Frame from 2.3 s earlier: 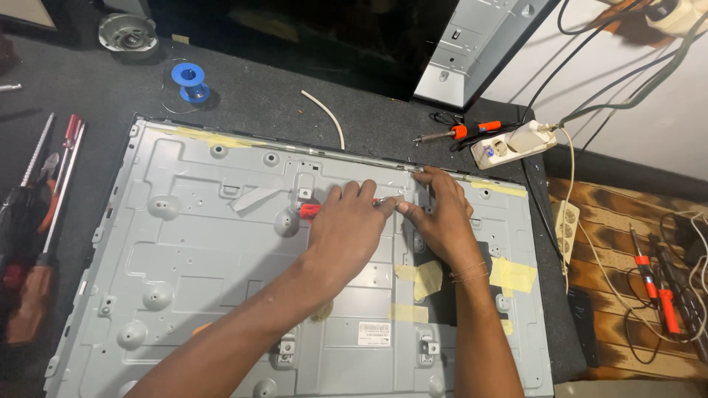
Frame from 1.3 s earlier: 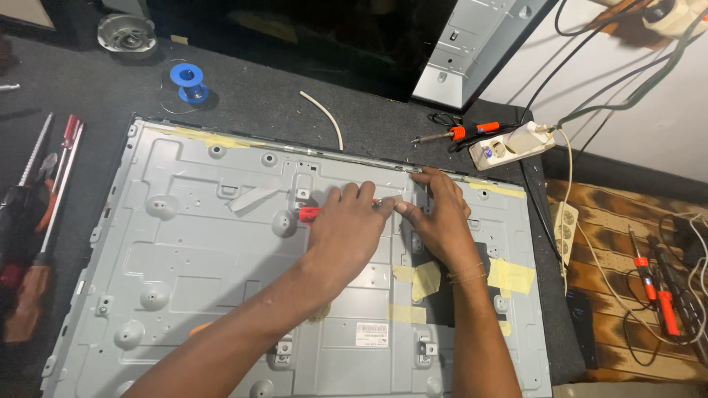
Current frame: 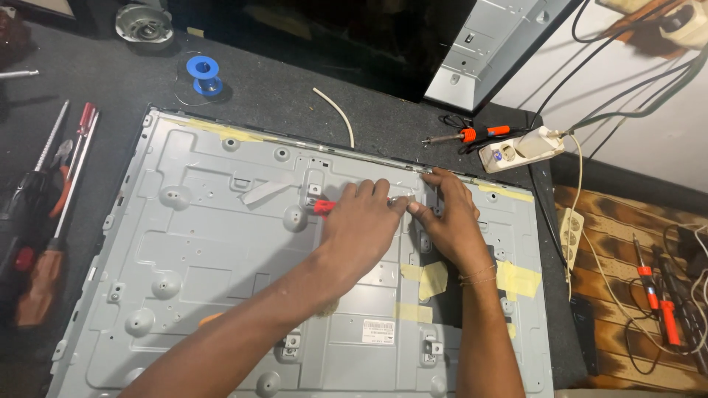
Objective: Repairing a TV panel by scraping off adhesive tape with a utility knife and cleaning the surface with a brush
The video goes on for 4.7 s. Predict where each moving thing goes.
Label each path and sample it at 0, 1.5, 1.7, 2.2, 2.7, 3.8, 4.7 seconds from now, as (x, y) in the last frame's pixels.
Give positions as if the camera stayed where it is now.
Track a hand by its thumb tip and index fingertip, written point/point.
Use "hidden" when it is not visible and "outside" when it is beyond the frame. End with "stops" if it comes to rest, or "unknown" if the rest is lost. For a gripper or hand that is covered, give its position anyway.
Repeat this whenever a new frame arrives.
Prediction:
red utility knife: (364, 203) (344, 195) (344, 194) (368, 196) (360, 184) (356, 163) (360, 166)
small scrap of clear tape: (412, 198) (394, 178) (394, 177) (425, 183) (459, 174) hidden hidden
left hand: (386, 211)/(397, 206) (367, 204)/(382, 183) (366, 205)/(382, 181) (380, 206)/(410, 189) (368, 200)/(396, 181) (364, 179)/(364, 142) (364, 177)/(366, 142)
right hand: (410, 206)/(423, 177) (402, 207)/(422, 177) (399, 204)/(418, 171) (427, 188)/(425, 169) (464, 176)/(468, 165) (431, 176)/(429, 162) (357, 248)/(362, 217)

